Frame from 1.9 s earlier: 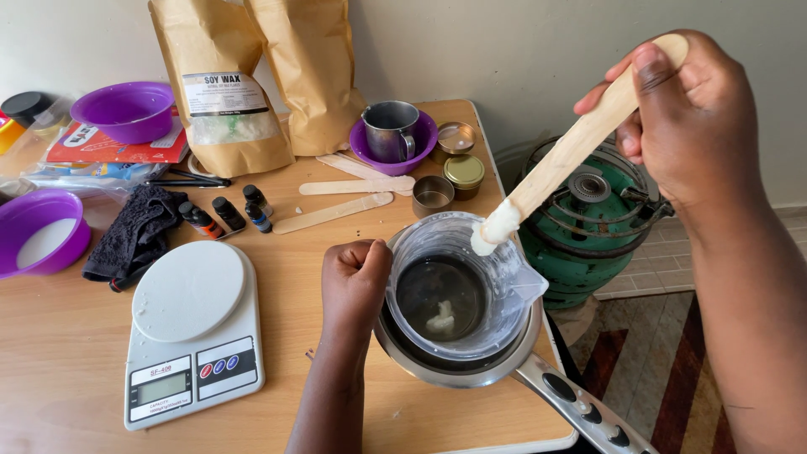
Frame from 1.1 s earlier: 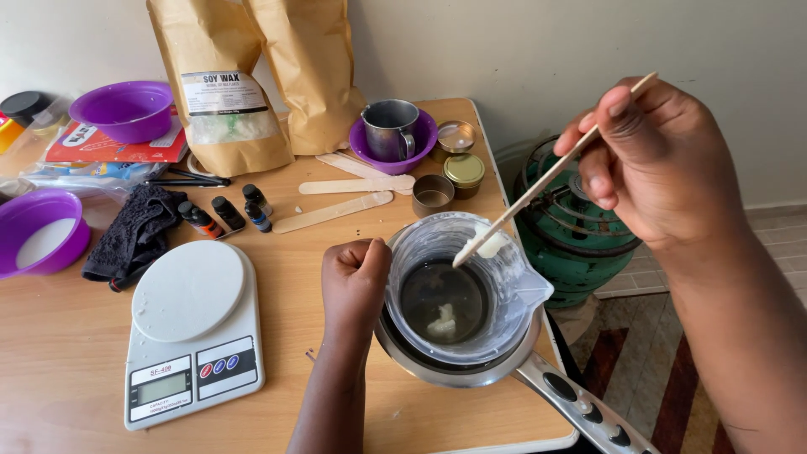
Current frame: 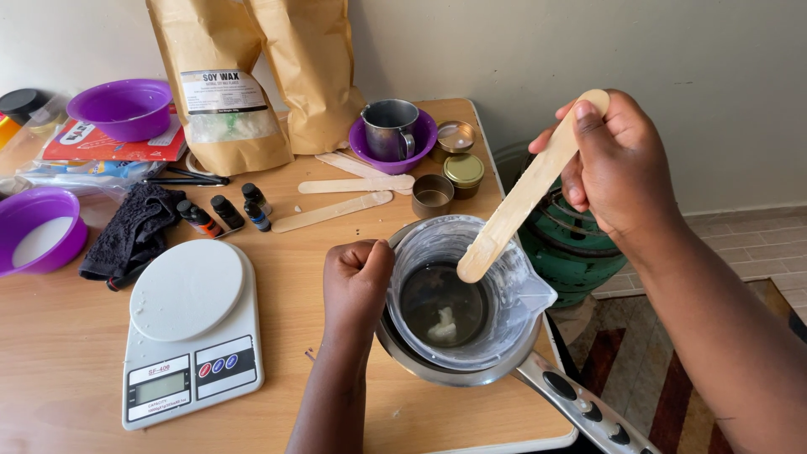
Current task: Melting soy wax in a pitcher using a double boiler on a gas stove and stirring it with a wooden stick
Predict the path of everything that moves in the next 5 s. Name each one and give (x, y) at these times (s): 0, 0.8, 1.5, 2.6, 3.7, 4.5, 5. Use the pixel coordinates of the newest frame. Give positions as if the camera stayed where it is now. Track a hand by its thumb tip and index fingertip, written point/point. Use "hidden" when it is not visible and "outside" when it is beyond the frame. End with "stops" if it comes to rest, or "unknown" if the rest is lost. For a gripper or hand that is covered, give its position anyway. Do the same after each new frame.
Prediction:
wooden stirring stick: (533, 184) (580, 151) (589, 198) (529, 182) (472, 266) (474, 283) (507, 273)
right hand: (583, 104)/(565, 120) (651, 74)/(629, 92) (641, 124)/(631, 94) (574, 146)/(557, 129) (467, 237)/(482, 246) (500, 270)/(487, 274) (526, 261)/(502, 266)

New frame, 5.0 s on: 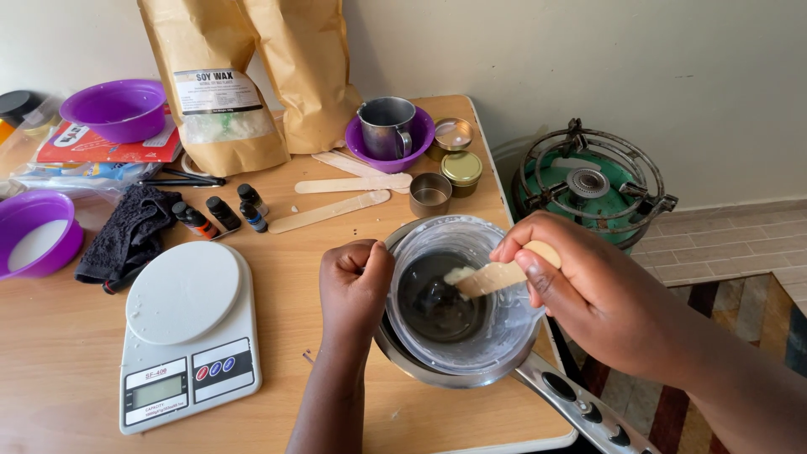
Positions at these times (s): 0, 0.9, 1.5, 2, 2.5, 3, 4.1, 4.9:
wooden stirring stick: (504, 274) (503, 272) (494, 295) (467, 309) (506, 278) (530, 283) (512, 274) (505, 274)
right hand: (523, 261)/(499, 266) (527, 273)/(500, 267) (513, 284)/(489, 281) (501, 316)/(460, 309) (543, 263)/(533, 264) (589, 295)/(569, 291) (540, 275)/(502, 271) (522, 279)/(494, 267)

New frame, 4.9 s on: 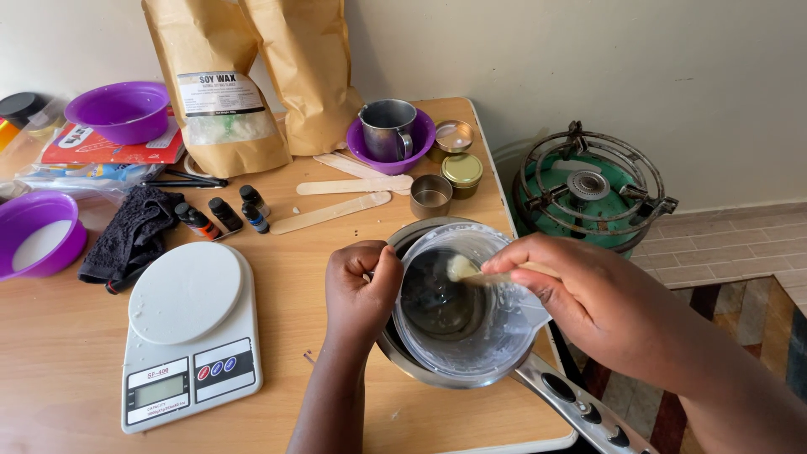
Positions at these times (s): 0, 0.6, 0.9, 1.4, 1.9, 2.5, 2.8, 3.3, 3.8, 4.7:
wooden stirring stick: (504, 275) (492, 320) (500, 277) (480, 316) (466, 289) (489, 272) (480, 322) (553, 247) (580, 223) (663, 208)
right hand: (521, 279)/(493, 267) (515, 322)/(484, 326) (536, 279)/(496, 280) (499, 313)/(477, 321) (513, 298)/(470, 296) (527, 287)/(493, 282) (507, 322)/(482, 331) (602, 205)/(579, 203) (631, 177)/(617, 183) (798, 144)/(765, 147)

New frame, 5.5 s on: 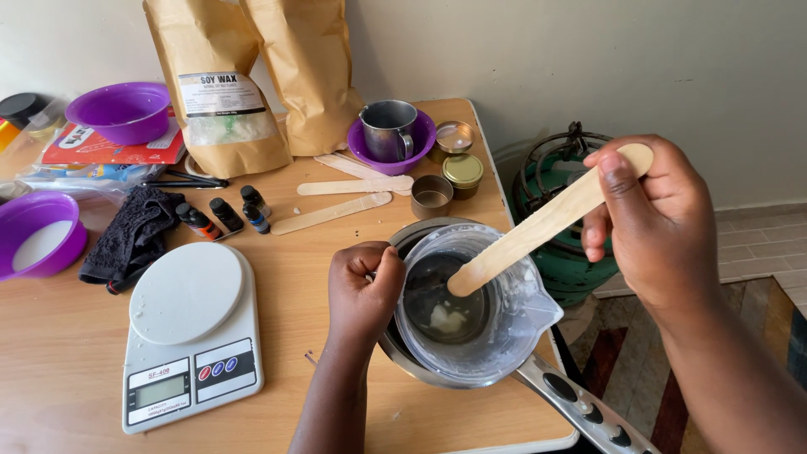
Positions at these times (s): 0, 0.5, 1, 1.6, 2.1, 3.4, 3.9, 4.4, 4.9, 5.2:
wooden stirring stick: (550, 221) (620, 190) (665, 206) (566, 219) (584, 200) (598, 243) (585, 223) (547, 205) (514, 205) (574, 219)
clear plastic pitcher: (469, 303) (467, 299) (466, 297) (469, 298) (469, 301) (463, 287) stops
right hand: (611, 156)/(592, 167) (708, 119)/(695, 136) outside/(769, 124) (647, 152)/(604, 170) (660, 131)/(628, 150) (653, 212)/(638, 226) (619, 200)/(609, 192) (574, 173)/(560, 169) (537, 187)/(517, 187) (614, 188)/(593, 186)

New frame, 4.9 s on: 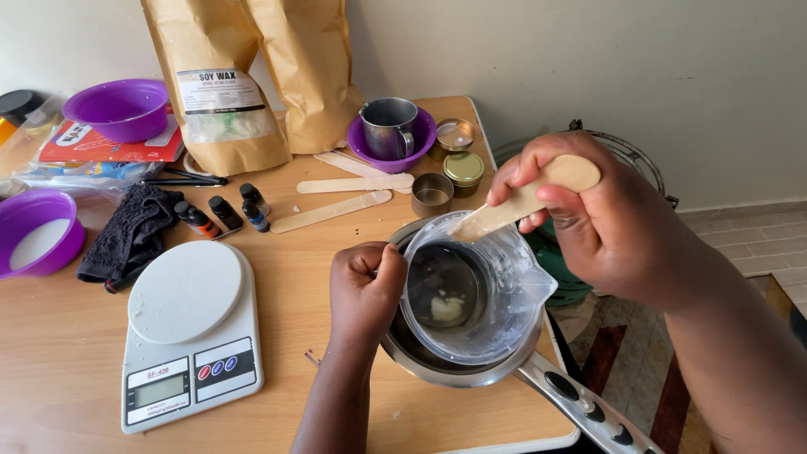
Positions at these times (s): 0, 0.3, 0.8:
wooden stirring stick: (521, 203) (582, 217) (592, 206)
right hand: (545, 185)/(524, 184) (624, 186)/(601, 183) (631, 174)/(618, 166)

